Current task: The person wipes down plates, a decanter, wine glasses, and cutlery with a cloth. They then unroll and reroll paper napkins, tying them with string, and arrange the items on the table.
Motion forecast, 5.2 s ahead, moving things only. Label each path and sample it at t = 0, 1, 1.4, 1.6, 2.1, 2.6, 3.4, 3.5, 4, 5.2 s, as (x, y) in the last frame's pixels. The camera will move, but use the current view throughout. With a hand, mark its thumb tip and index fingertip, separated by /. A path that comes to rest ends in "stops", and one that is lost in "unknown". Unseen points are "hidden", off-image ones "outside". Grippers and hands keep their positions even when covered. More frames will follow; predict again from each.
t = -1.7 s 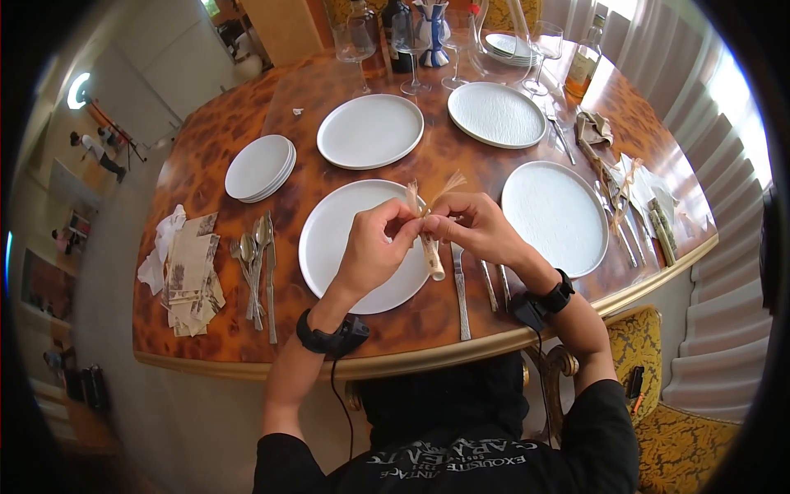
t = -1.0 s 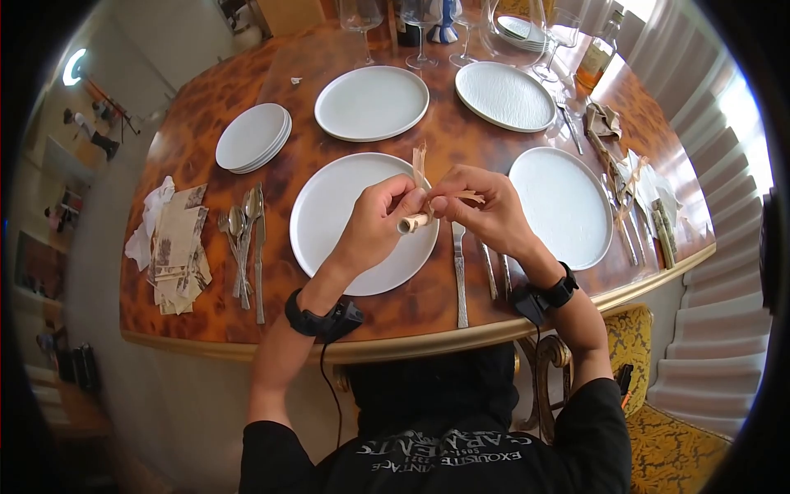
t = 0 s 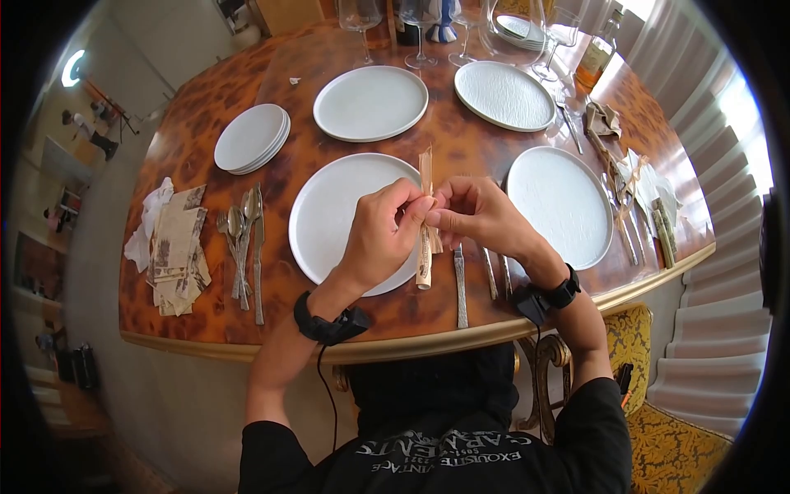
rolled paper napkin tied with string: (426, 241) (442, 238) (430, 237) (431, 234) (442, 221) (433, 209) (446, 220) (447, 219) (438, 209) (455, 207)
left hand: (430, 199)/(421, 208) (434, 199)/(423, 209) (429, 195)/(424, 216) (430, 197)/(429, 213) (432, 214)/(429, 209) (426, 205)/(424, 198) (437, 209)/(433, 201) (445, 210)/(441, 198) (419, 185)/(427, 186) (426, 178)/(429, 195)
right hand: (430, 214)/(437, 217) (443, 215)/(453, 207) (436, 216)/(445, 215) (440, 215)/(449, 211) (444, 212)/(451, 206) (443, 204)/(441, 196) (453, 206)/(458, 196) (453, 205)/(460, 195) (458, 193)/(459, 193) (520, 215)/(524, 214)

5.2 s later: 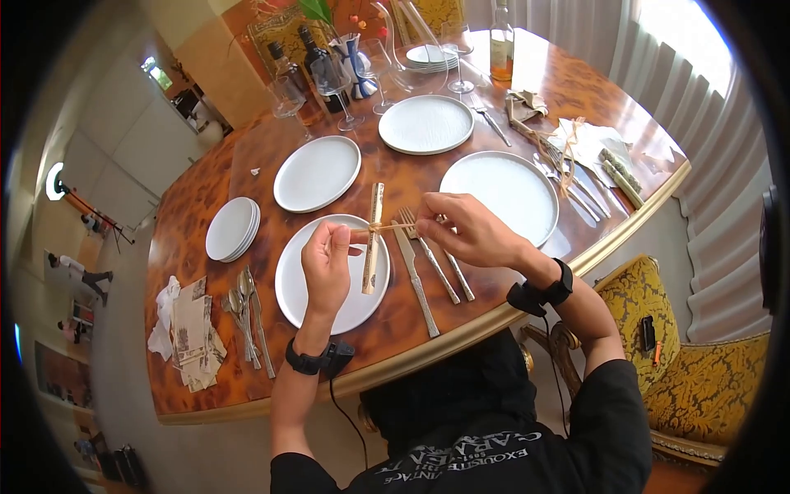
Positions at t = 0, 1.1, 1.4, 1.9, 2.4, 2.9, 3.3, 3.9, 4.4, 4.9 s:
rolled paper napkin tied with string: (373, 237) (429, 218) (419, 247) (373, 264) (351, 261) (363, 271) (370, 277) (363, 282) (365, 278) (346, 242)
left hand: (344, 223)/(355, 235) (302, 235)/(318, 249) (290, 244)/(306, 259) (356, 270)/(367, 272) (343, 266)/(351, 272) (356, 275)/(362, 281) (362, 280)/(366, 284) (353, 278)/(356, 252) (353, 270)/(357, 252) (336, 247)/(346, 233)
right hand: (425, 224)/(432, 222) (454, 188)/(456, 203) (431, 205)/(427, 221) (392, 228)/(390, 239) (372, 268)/(371, 265) (386, 283)/(383, 270) (383, 267)/(377, 266) (376, 257)/(373, 263) (376, 250)/(371, 254) (346, 266)/(346, 263)

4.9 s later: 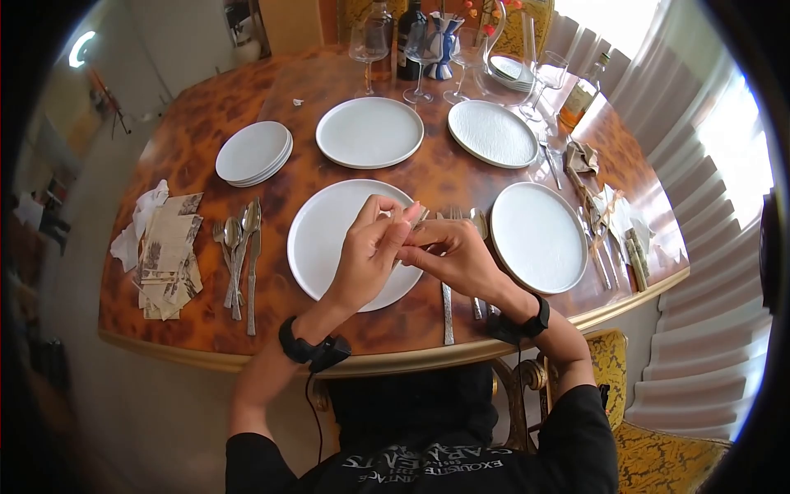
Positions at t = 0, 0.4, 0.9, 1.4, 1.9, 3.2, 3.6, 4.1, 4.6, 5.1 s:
rolled paper napkin tied with string: (416, 222) (446, 224) (438, 171) (476, 179) (469, 192) (483, 201) (487, 198) (494, 199) (498, 196) (489, 207)
left hand: (410, 225)/(418, 213) (435, 208)/(441, 198) (439, 164)/(445, 175) (475, 149)/(476, 157) (478, 162)/(475, 164) (487, 162)/(472, 179) (493, 159)/(472, 173) (502, 161)/(480, 175) (504, 160)/(486, 178) (487, 180)/(483, 184)
right hand: (406, 248)/(402, 243) (440, 201)/(438, 199) (457, 184)/(446, 170) (482, 171)/(476, 168) (492, 172)/(483, 165) (495, 187)/(510, 180) (492, 191)/(506, 181) (495, 191)/(510, 179) (498, 194)/(512, 176) (492, 191)/(506, 181)

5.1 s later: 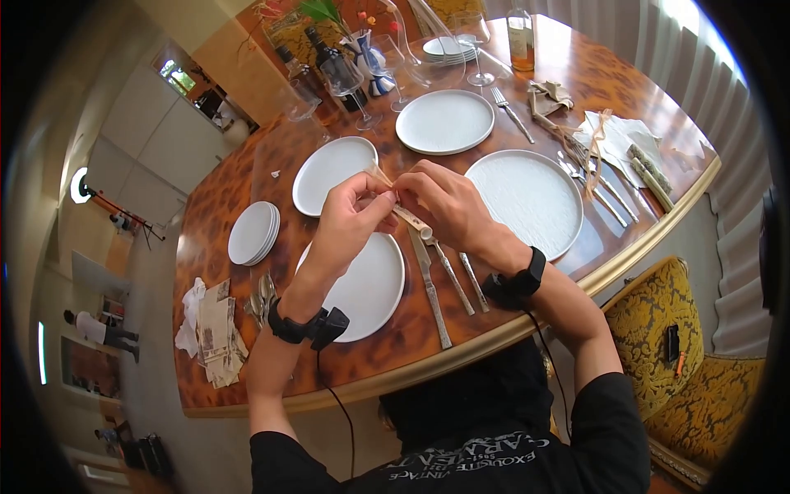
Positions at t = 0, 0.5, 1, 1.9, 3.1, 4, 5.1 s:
rolled paper napkin tied with string: (405, 216) (399, 229) (387, 217) (385, 221) (390, 212) (415, 286) (415, 287)
tan raffia string: (596, 144) (596, 144) (596, 144) (596, 144) (596, 144) (596, 144) (566, 134)
left hand: (392, 193)/(394, 196) (387, 203)/(386, 199) (384, 203)/(383, 200) (378, 202)/(377, 200) (368, 228)/(369, 228) (337, 262)/(341, 247) (425, 226)/(428, 185)
right hand: (402, 201)/(404, 187) (398, 197)/(403, 199) (397, 194)/(404, 214) (390, 202)/(391, 211) (406, 210)/(415, 214) (409, 254)/(412, 252) (574, 163)/(574, 170)

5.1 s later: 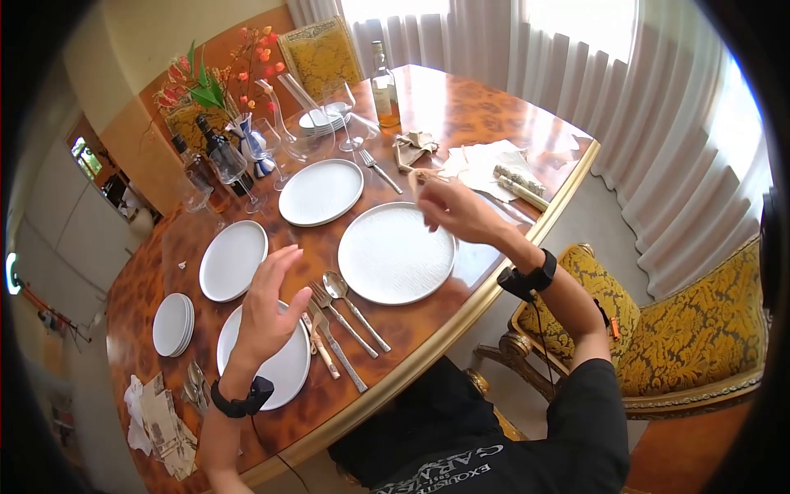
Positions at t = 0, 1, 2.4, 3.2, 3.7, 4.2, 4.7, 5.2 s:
printed paper napkin: (522, 193) (516, 186) (198, 259) (208, 237) (223, 235) (239, 265) (243, 274) (252, 281)
tan raffia string: (417, 180) (244, 278) (303, 320) stops
left hand: (305, 290)/(300, 256) (247, 248)/(250, 237) (206, 273)/(188, 255) (178, 258)/(178, 254) (190, 260)/(176, 250) (253, 277)/(217, 233) (242, 274)/(239, 263) (237, 280)/(247, 280)
right hand: (425, 204)/(428, 209) (527, 202)/(537, 204) (230, 277)/(243, 271) (261, 234)/(263, 225) (253, 207)/(244, 170) (253, 255)/(246, 250) (250, 264)/(250, 250) (260, 264)/(248, 261)

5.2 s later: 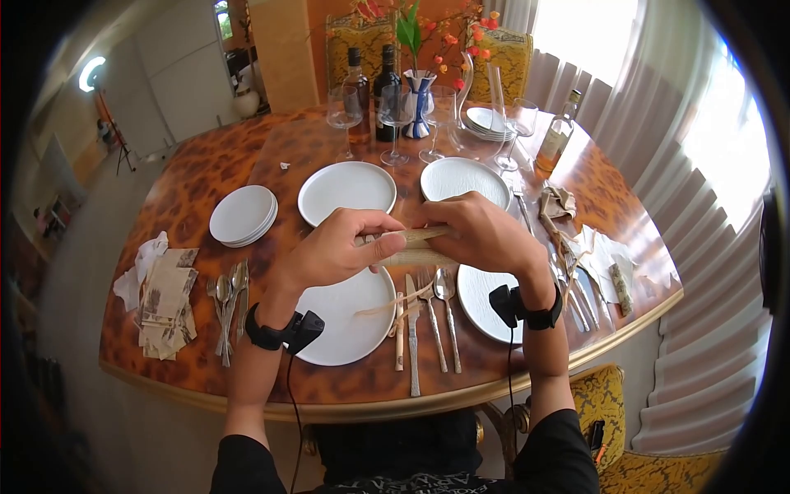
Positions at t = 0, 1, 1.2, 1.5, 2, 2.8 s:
printed paper napkin: (410, 246) (399, 258) (399, 259) (397, 255) (392, 251) (388, 255)
left hand: (402, 237)/(402, 241) (384, 251)/(392, 238) (381, 251)/(389, 239) (380, 242)/(387, 233) (378, 236)/(387, 226) (371, 250)/(382, 227)
right hand: (432, 237)/(419, 225) (422, 247)/(424, 234) (421, 247)/(423, 233) (419, 238)/(419, 230) (419, 243)/(410, 224) (415, 234)/(411, 227)

